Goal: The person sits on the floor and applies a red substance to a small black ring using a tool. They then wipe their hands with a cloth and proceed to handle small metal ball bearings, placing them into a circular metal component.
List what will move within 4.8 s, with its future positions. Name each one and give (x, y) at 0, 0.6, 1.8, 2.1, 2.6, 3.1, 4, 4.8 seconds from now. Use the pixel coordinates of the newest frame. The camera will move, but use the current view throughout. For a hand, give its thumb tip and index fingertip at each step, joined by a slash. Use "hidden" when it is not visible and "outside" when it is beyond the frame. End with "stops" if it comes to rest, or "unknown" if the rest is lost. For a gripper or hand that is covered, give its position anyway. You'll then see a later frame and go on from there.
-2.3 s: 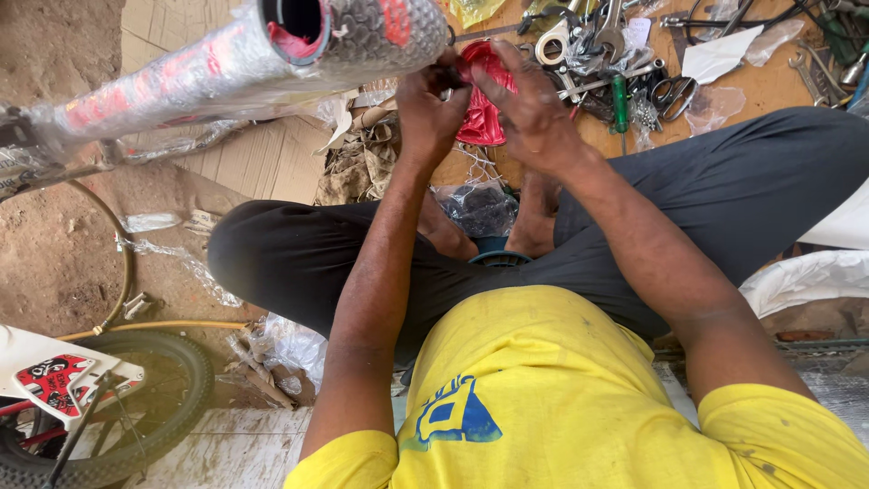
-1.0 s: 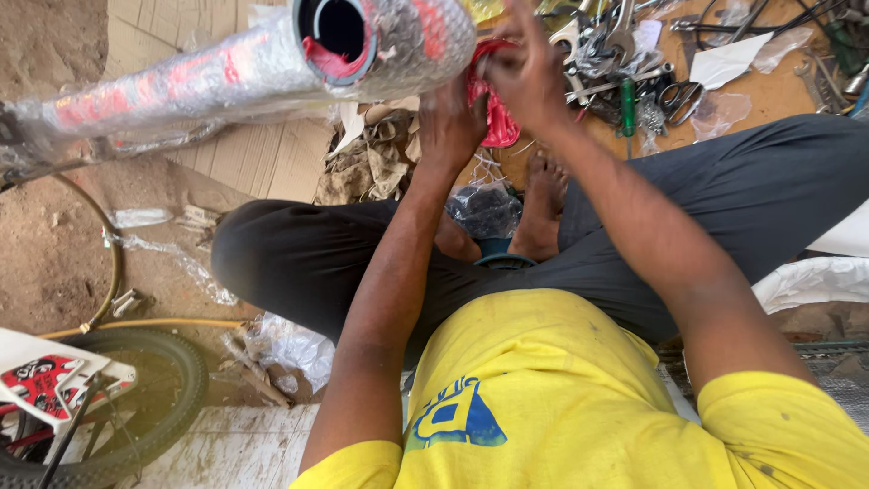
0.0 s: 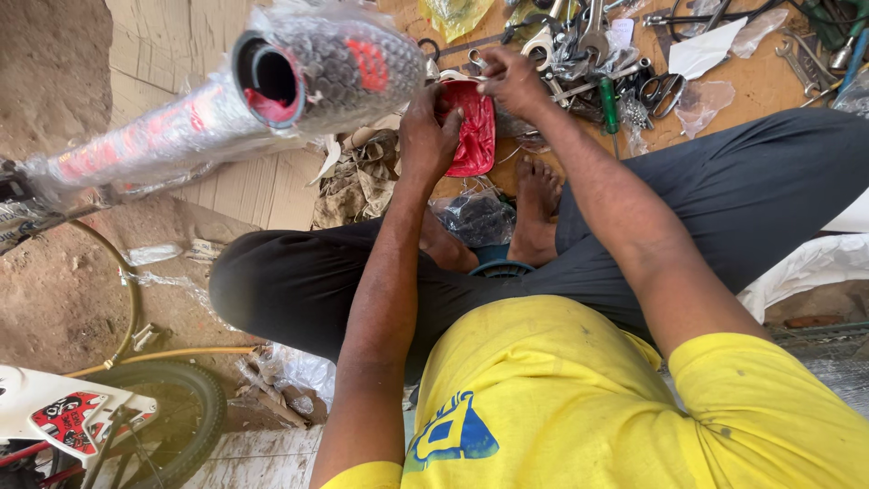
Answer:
tub of red grease: (467, 128) (582, 29) (690, 0) stops
dirty beige cloth: (356, 179) (356, 179) (356, 179) (468, 107) (447, 112) (494, 117) (491, 101) (482, 86)
left hand: (458, 111)/(442, 87) (461, 113)/(449, 94) (426, 122)/(410, 105) (432, 103)/(419, 97) (449, 109)/(445, 97) (469, 105)/(468, 99) (448, 85)/(461, 75) (443, 83)/(446, 81)
right hand: (480, 90)/(479, 57) (592, 46)/(611, 22) (414, 173)/(407, 163) (483, 67)/(477, 66) (448, 168)/(451, 125) (480, 129)/(476, 83) (463, 161)/(474, 87) (471, 136)/(470, 123)

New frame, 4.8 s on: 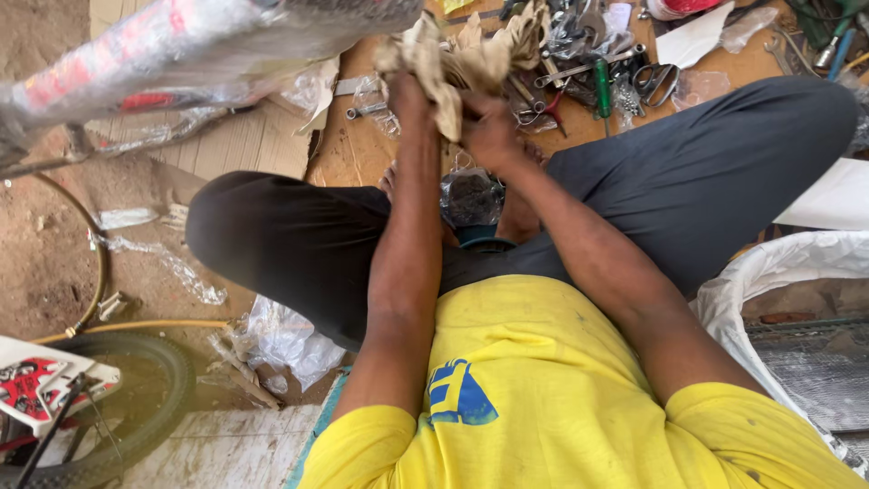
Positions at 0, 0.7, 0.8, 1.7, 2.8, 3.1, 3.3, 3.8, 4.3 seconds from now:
dirty beige cloth: (459, 61) (453, 86) (442, 84) (447, 69) (530, 180) stops
black-handled scissors: (646, 82) (646, 82) (646, 82) (646, 82) (646, 82) (662, 80) (661, 67) (653, 63) (651, 44)
bunch of steel ball bearings: hidden hidden hidden hidden hidden hidden (530, 92) (530, 63) (495, 73)
left hand: (425, 63)/(428, 61) (438, 75)/(445, 67) (417, 69)/(425, 61) (468, 78)/(469, 71) (540, 102)/(528, 98) (539, 113)/(529, 109) (542, 90)/(532, 85) (522, 49)/(528, 40) (472, 62)/(495, 67)
right hand: (447, 115)/(447, 102) (428, 134)/(437, 86) (427, 152)/(422, 100) (472, 92)/(472, 65) (627, 101)/(642, 84) (638, 101)/(637, 94) (637, 82)/(637, 70) (664, 76)/(680, 67) (683, 36)/(692, 39)

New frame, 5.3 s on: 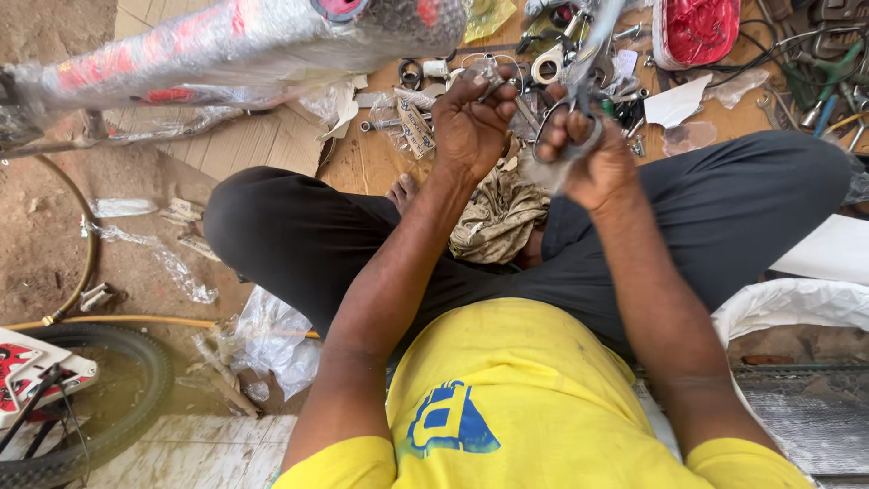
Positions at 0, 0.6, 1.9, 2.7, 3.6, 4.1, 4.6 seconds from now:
black-handled scissors: (581, 84) (577, 83) (526, 114) (514, 112) (516, 138) (510, 179) (510, 179)
bunch of steel ball bearings: (490, 82) (522, 107) (488, 91) (484, 83) (493, 102) (498, 119) (516, 130)
left hand: (481, 74)/(491, 69) (507, 85)/(527, 91) (485, 65)/(497, 82) (477, 59)/(488, 76) (490, 76)/(497, 81) (499, 96)/(505, 102) (511, 131)/(518, 112)
right hand: (576, 118)/(565, 93) (535, 111)/(567, 72) (504, 188)/(546, 103) (497, 187)/(527, 111) (511, 156)/(533, 121) (509, 149)/(495, 156) (519, 97)/(500, 105)

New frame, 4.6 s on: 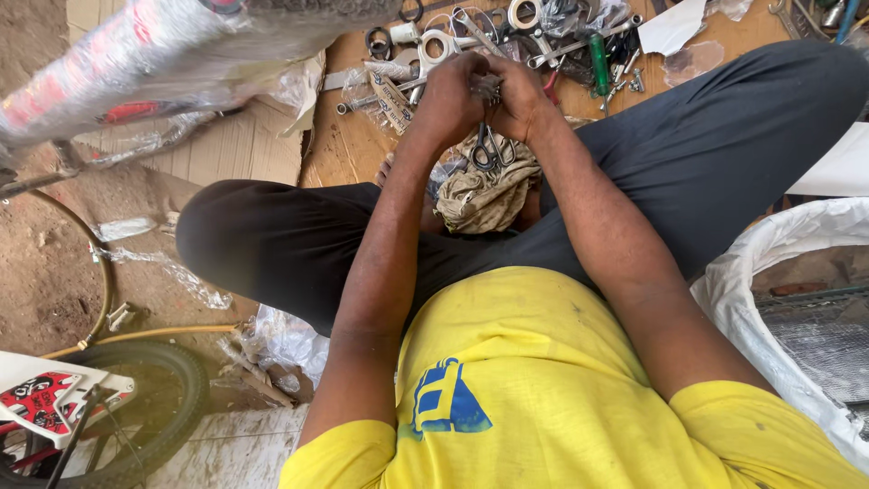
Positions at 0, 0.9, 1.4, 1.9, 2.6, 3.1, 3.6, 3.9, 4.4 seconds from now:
bunch of steel ball bearings: (486, 88) (476, 91) (474, 84) (476, 95) (470, 96) (478, 98) (478, 98) (483, 102) (472, 88)
left hand: (479, 92)/(484, 69) (459, 76)/(464, 53) (458, 62)/(456, 72) (430, 116)/(429, 113) (390, 130)/(382, 134) (440, 152)/(442, 153) (441, 150)/(443, 147) (445, 145)/(446, 135) (431, 96)/(430, 89)
right hand: (485, 52)/(466, 63) (472, 60)/(455, 64) (467, 57)/(455, 64) (466, 75)/(464, 85) (466, 72)/(461, 86) (468, 76)/(466, 83) (467, 77)/(465, 85) (475, 80)/(471, 87) (469, 63)/(460, 75)

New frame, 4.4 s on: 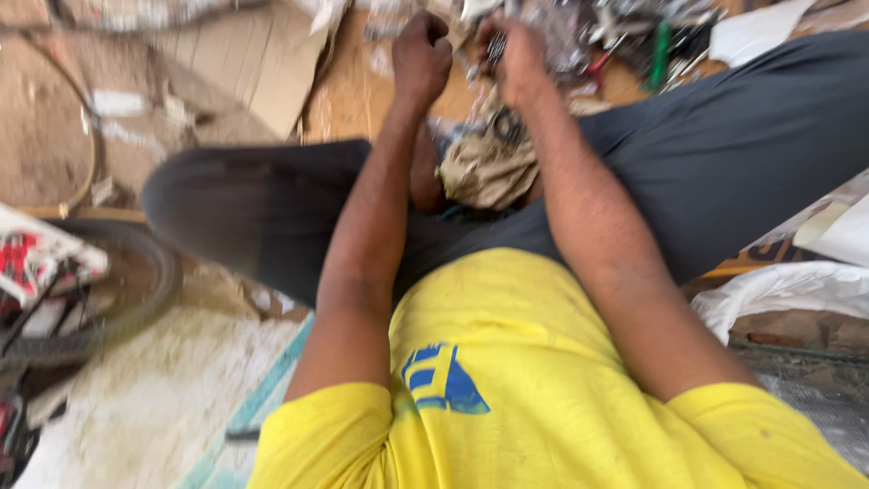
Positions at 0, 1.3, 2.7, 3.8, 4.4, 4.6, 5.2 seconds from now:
black-handled scissors: (504, 111) (504, 111) (504, 111) (504, 111) (504, 111) (504, 111) (448, 114)
bunch of steel ball bearings: (496, 48) (489, 57) (502, 54) (551, 28) (603, 25) (603, 28) (564, 28)
printed brown paper wrapper: (420, 36) (420, 36) (420, 36) (442, 32) (435, 8) stops
left hand: (450, 46)/(451, 36) (410, 106)/(414, 102) (437, 98)/(437, 97) (411, 17)/(390, 1) (527, 50)/(537, 14) (517, 43)/(528, 13) (449, 87)/(431, 63)
right hand: (499, 16)/(486, 28) (491, 27)/(483, 42) (504, 24)/(492, 36) outside/(552, 2) outside outside outside/(567, 0)

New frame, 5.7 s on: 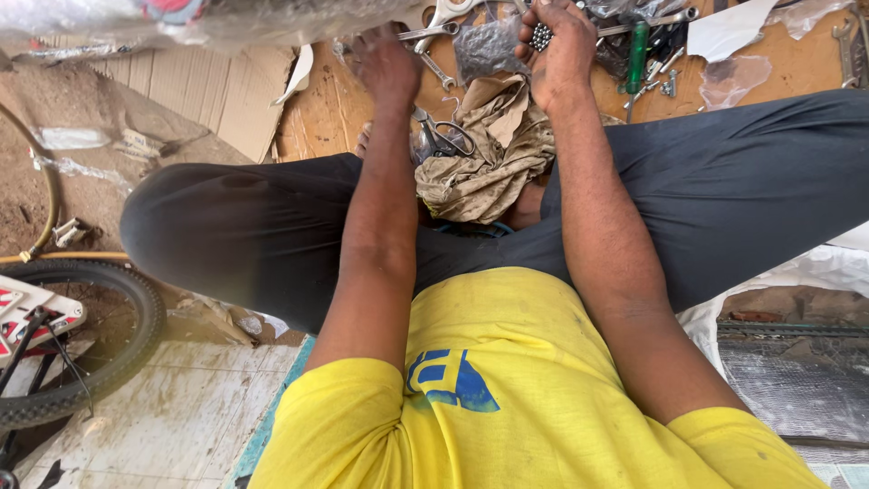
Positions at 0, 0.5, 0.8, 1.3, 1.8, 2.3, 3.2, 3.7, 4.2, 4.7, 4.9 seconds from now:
small black bearing ring: hidden hidden hidden hidden hidden hidden outside (435, 18) (444, 21) stops
bunch of steel ball bearings: (540, 37) (533, 38) (538, 46) (529, 56) hidden hidden (525, 5) (489, 17) (464, 26) hidden hidden
long steel ring spanner: (402, 37) (401, 51) (377, 43) stops
left hand: (398, 59)/(388, 35) (427, 61)/(430, 54) (428, 59)/(427, 49) (441, 57)/(434, 52) (546, 29)/(542, 25) outside outside outside/(432, 13) outside/(438, 17) outside/(445, 12) outside/(445, 17)
right hand: (544, 8)/(535, 10) (537, 11)/(531, 14) (540, 17)/(536, 17) (531, 25)/(525, 25) (555, 15)/(536, 19) (539, 31)/(522, 25) outside (495, 27)/outside (470, 28)/(466, 12) stops

